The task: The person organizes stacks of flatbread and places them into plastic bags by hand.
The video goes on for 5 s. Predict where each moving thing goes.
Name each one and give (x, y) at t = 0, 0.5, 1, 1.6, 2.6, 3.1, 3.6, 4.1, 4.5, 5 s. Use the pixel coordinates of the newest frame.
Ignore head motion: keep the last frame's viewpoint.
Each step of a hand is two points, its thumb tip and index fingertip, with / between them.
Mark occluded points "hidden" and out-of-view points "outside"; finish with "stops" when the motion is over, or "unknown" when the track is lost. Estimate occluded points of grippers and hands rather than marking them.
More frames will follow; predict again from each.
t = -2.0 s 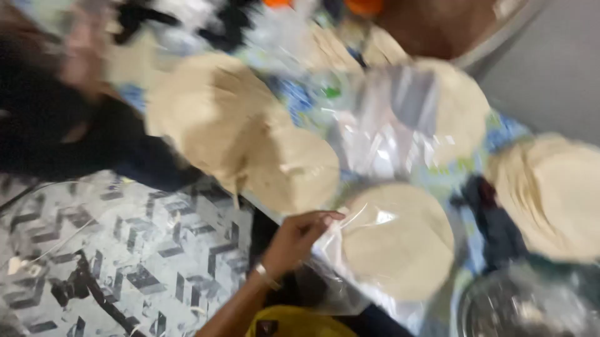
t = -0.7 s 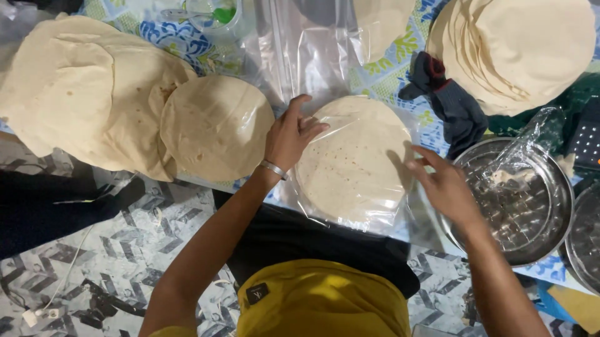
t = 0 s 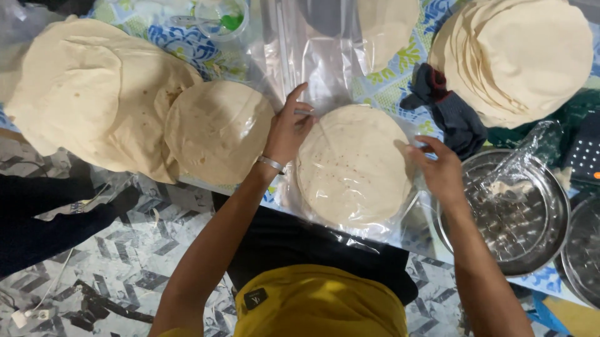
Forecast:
clear plastic sheet: (225, 131) (225, 131) (225, 131) (213, 137) (298, 72) (262, 155) (225, 240) (229, 248) (218, 257) (224, 255)
pale round flatbread: (220, 132) (220, 132) (220, 132) (220, 132) (220, 132) (215, 143) (216, 146) (208, 166) (193, 183) (195, 188)
left hand: (312, 122)/(304, 85) (315, 114)/(308, 82) (350, 179)/(346, 143) (192, 149)/(162, 135) (324, 80)/(321, 56) (177, 171)/(164, 168) (200, 205)/(193, 191) (194, 181)/(189, 176) (195, 205)/(188, 197) (187, 212)/(181, 209)
right hand: (410, 147)/(414, 143) (422, 137)/(422, 137) (383, 181)/(395, 135) (373, 181)/(385, 136) (408, 185)/(407, 153) (297, 205)/(285, 187) (192, 178)/(201, 162) (203, 190)/(201, 182) (200, 200)/(201, 202) (204, 198)/(210, 203)

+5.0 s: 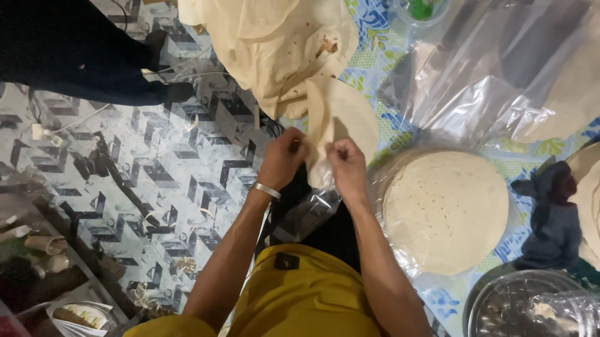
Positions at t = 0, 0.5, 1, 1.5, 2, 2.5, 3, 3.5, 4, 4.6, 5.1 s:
clear plastic sheet: (314, 206) (316, 200) (389, 177) (394, 201) outside (487, 323) (475, 312) outside (526, 302) (483, 229) (506, 232)
pale round flatbread: (321, 129) (326, 119) (227, 65) (213, 82) (457, 278) (459, 221) (467, 217) stops
left hand: (307, 145)/(302, 139) (310, 117)/(308, 117) (159, 35)/(163, 51) (264, 86)/(263, 95) (456, 276)/(441, 251) (443, 183)/(437, 162) (448, 170)/(450, 156) (483, 307)/(505, 266) (482, 246)/(480, 241) (475, 179)/(488, 154) (481, 155)/(511, 112)
right hand: (328, 145)/(329, 153) (331, 128)/(329, 120) (391, 88)/(384, 89) (378, 143)/(386, 118) (462, 308)/(456, 293) (501, 253)/(495, 253) (507, 249)/(504, 252) (563, 309)/(546, 291) (526, 290)/(541, 272) (502, 259)/(508, 250) (500, 249)/(504, 231)

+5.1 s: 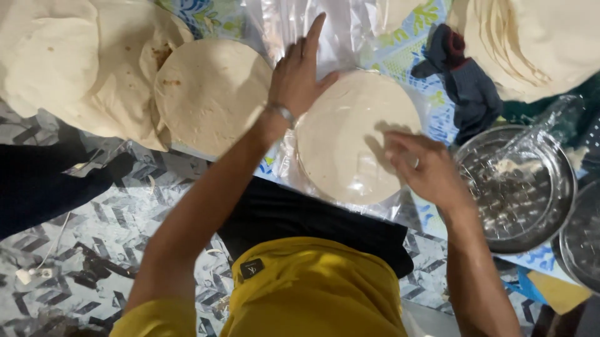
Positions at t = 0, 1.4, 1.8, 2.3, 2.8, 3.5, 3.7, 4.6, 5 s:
round flatbread with brown spots: (216, 96) (216, 96) (221, 99) (223, 98) (231, 98) (251, 109) (202, 99) (219, 169) (396, 221)
thin creased flatbread: hidden hidden hidden hidden hidden hidden (232, 88) (221, 104) (221, 104)
left hand: (338, 76)/(324, 25) (303, 110)/(295, 86) (262, 139)/(256, 137) (255, 134)/(251, 134) (253, 133)/(254, 122) (250, 96)/(240, 90) (169, 77)/(165, 70) (191, 160)/(187, 137) (339, 205)/(344, 199)
right hand: (393, 151)/(392, 131) (372, 168)/(393, 121) (376, 156)/(393, 121) (339, 164)/(337, 136) (259, 131)/(264, 132) (269, 105)/(261, 96) (249, 94)/(251, 82) (280, 162)/(294, 115) (443, 214)/(438, 202)

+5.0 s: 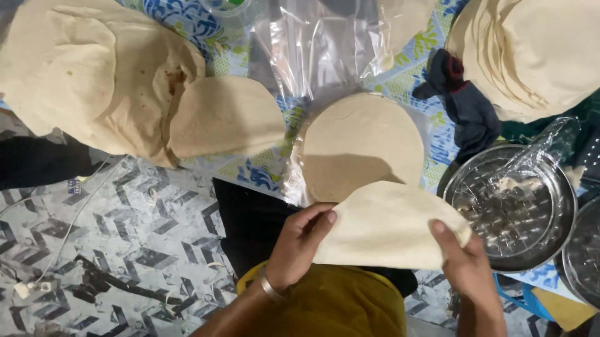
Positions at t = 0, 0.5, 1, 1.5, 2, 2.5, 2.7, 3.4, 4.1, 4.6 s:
clear plastic sheet: hidden hidden hidden (313, 31) (300, 56) (322, 170) (331, 200) (385, 250) (356, 175) (358, 164)
round flatbread with brown spots: (389, 227) (356, 160) stops
left hand: (334, 213)/(338, 207) (308, 133)/(305, 125) (355, 154)/(350, 127) (305, 98)/(298, 80) (266, 81)/(264, 83) (290, 181)/(288, 180) (324, 198)/(309, 201) (320, 213)/(338, 220) (316, 125)/(317, 104) (340, 129)/(344, 104)
right hand: (432, 220)/(428, 208) (406, 150)/(414, 151) (378, 157)/(403, 131) (368, 165)/(387, 135) (366, 164)/(378, 134) (326, 188)/(324, 191) (316, 215)/(320, 199) (471, 255)/(481, 216) (422, 156)/(417, 163) (423, 140)/(416, 145)

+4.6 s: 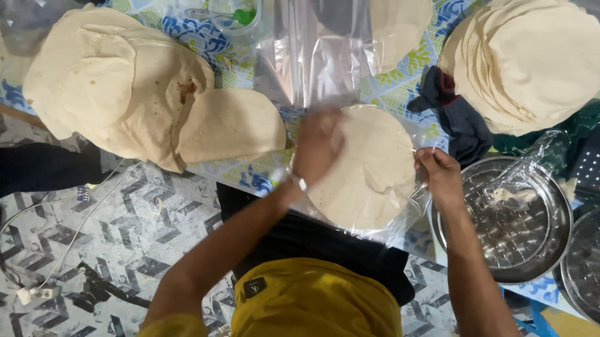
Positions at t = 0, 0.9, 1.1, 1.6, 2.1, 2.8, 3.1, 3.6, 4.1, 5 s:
clear plastic sheet: hidden hidden hidden hidden (276, 221) (274, 221) (268, 230) (268, 217) (358, 230) (450, 310)
thin creased flatbread: (231, 125) (231, 125) (231, 125) (219, 122) (231, 162) (237, 156) (236, 156) (246, 151) (317, 138) (395, 235)
browned creased flatbread: hidden hidden hidden hidden hidden hidden hidden (236, 162) (218, 121) (189, 103)
left hand: (342, 139)/(346, 116) (365, 193)/(361, 140) (316, 166)/(320, 150) (232, 118)/(233, 116) (214, 147)/(228, 153) (245, 175)/(240, 160) (241, 179)/(240, 162) (222, 151)/(234, 149) (158, 105)/(157, 99) (342, 218)/(341, 198)
right hand: (422, 152)/(415, 157) (377, 213)/(394, 160) (374, 215)/(394, 154) (389, 191)/(398, 157) (256, 162)/(251, 151) (250, 159)/(248, 167) (247, 165)/(248, 172) (261, 148)/(251, 144) (357, 168)/(357, 137) (459, 251)/(457, 231)

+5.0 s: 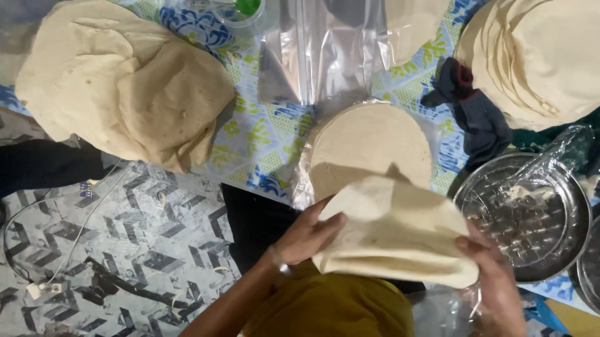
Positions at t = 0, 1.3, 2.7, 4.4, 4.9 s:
clear plastic sheet: (455, 309) (422, 244) (368, 187) (387, 200) hidden
thin creased flatbread: (398, 232) (363, 167) stops
left hand: (342, 216)/(341, 194) (397, 240)/(403, 234) (343, 156)/(355, 115) (380, 196)/(390, 148) unknown
right hand: (466, 248)/(463, 226) (484, 201)/(482, 190) (422, 180)/(419, 179) (378, 200)/(390, 176) unknown

